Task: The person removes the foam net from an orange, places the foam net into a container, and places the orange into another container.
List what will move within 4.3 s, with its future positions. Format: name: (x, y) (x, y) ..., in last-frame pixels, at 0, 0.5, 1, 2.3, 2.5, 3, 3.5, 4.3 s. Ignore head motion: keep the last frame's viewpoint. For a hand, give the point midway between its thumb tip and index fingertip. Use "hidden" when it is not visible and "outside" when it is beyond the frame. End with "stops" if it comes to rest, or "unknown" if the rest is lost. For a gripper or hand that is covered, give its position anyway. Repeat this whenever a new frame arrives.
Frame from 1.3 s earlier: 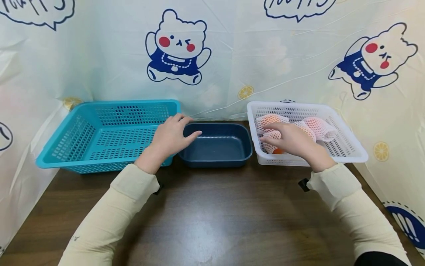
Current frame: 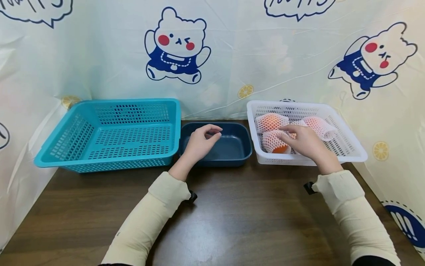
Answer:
orange: (276, 142) (276, 142) (276, 142) (274, 141) (274, 142) (276, 140) (275, 137) (275, 132)
white foam net: (274, 140) (274, 140) (274, 140) (272, 140) (273, 140) (274, 139) (274, 136) (274, 131)
left hand: (215, 132) (225, 135) (237, 136) (248, 138) stops
right hand: (273, 133) (274, 132) (271, 132) (265, 136) (266, 136) (267, 134) (266, 132) (266, 128)

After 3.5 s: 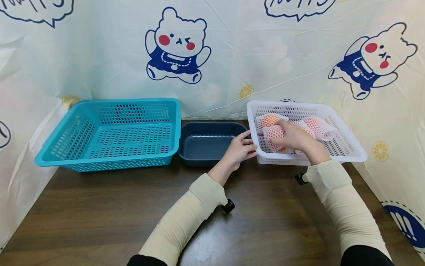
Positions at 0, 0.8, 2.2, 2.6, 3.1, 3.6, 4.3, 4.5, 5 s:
orange: (275, 137) (275, 131) (266, 135) (259, 140) (253, 150) (244, 159) (234, 173) (230, 178) (226, 184)
white foam net: (274, 135) (274, 131) (264, 134) (257, 140) (251, 150) (242, 159) (232, 173) (228, 178) (224, 183)
left hand: (248, 138) (248, 139) (242, 140) (235, 143) (227, 149) (216, 159) (205, 169) (204, 173) (202, 177)
right hand: (266, 132) (266, 128) (255, 131) (247, 136) (242, 145) (233, 157) (224, 172) (221, 177) (217, 184)

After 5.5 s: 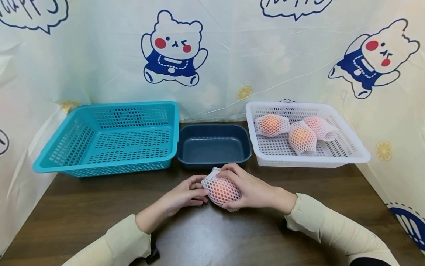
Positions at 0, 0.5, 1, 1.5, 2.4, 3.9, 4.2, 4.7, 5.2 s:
orange: (223, 190) (227, 191) (230, 197) (229, 198) (223, 194) (219, 194) stops
white foam net: (222, 188) (226, 191) (229, 194) (229, 197) (222, 191) (219, 192) stops
left hand: (202, 183) (205, 184) (209, 186) (209, 188) (203, 181) (208, 186) stops
right hand: (214, 191) (217, 176) (221, 177) (222, 181) (217, 180) (212, 183) (216, 189) (217, 187) (215, 184)

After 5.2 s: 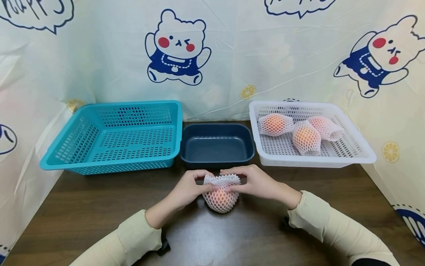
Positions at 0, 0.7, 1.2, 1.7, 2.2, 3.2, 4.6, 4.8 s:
right hand: (218, 183) (223, 193) (225, 196) (224, 193) (222, 190) (218, 188) (222, 194) (222, 195)

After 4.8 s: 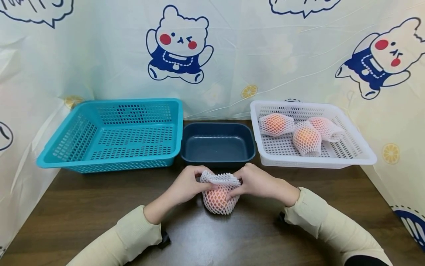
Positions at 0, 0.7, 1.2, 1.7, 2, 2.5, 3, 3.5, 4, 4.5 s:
white foam net: (220, 193) (219, 190) (218, 185) (216, 186) (216, 186) (216, 182) (216, 176) (217, 170) (220, 156) (218, 145)
left hand: (211, 184) (207, 182) (210, 180) (209, 183) (208, 182) (207, 175) (207, 173) (216, 180) (216, 184) (217, 187)
right hand: (223, 195) (217, 186) (217, 181) (214, 188) (215, 184) (215, 181) (215, 176) (214, 171) (216, 156) (214, 144)

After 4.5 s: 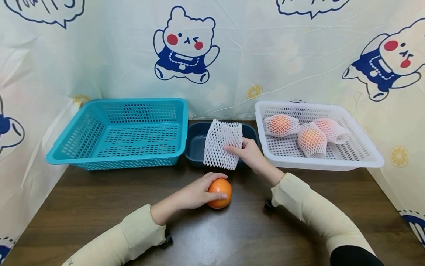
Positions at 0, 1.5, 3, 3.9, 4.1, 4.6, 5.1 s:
orange: (219, 194) (219, 194) (219, 196) (210, 177) (203, 171) (192, 163) (176, 151)
left hand: (220, 186) (220, 187) (221, 198) (213, 175) (205, 169) (193, 158) (175, 145)
right hand: (218, 144) (212, 141) (216, 148) (211, 146) (210, 145) (199, 144) (187, 139)

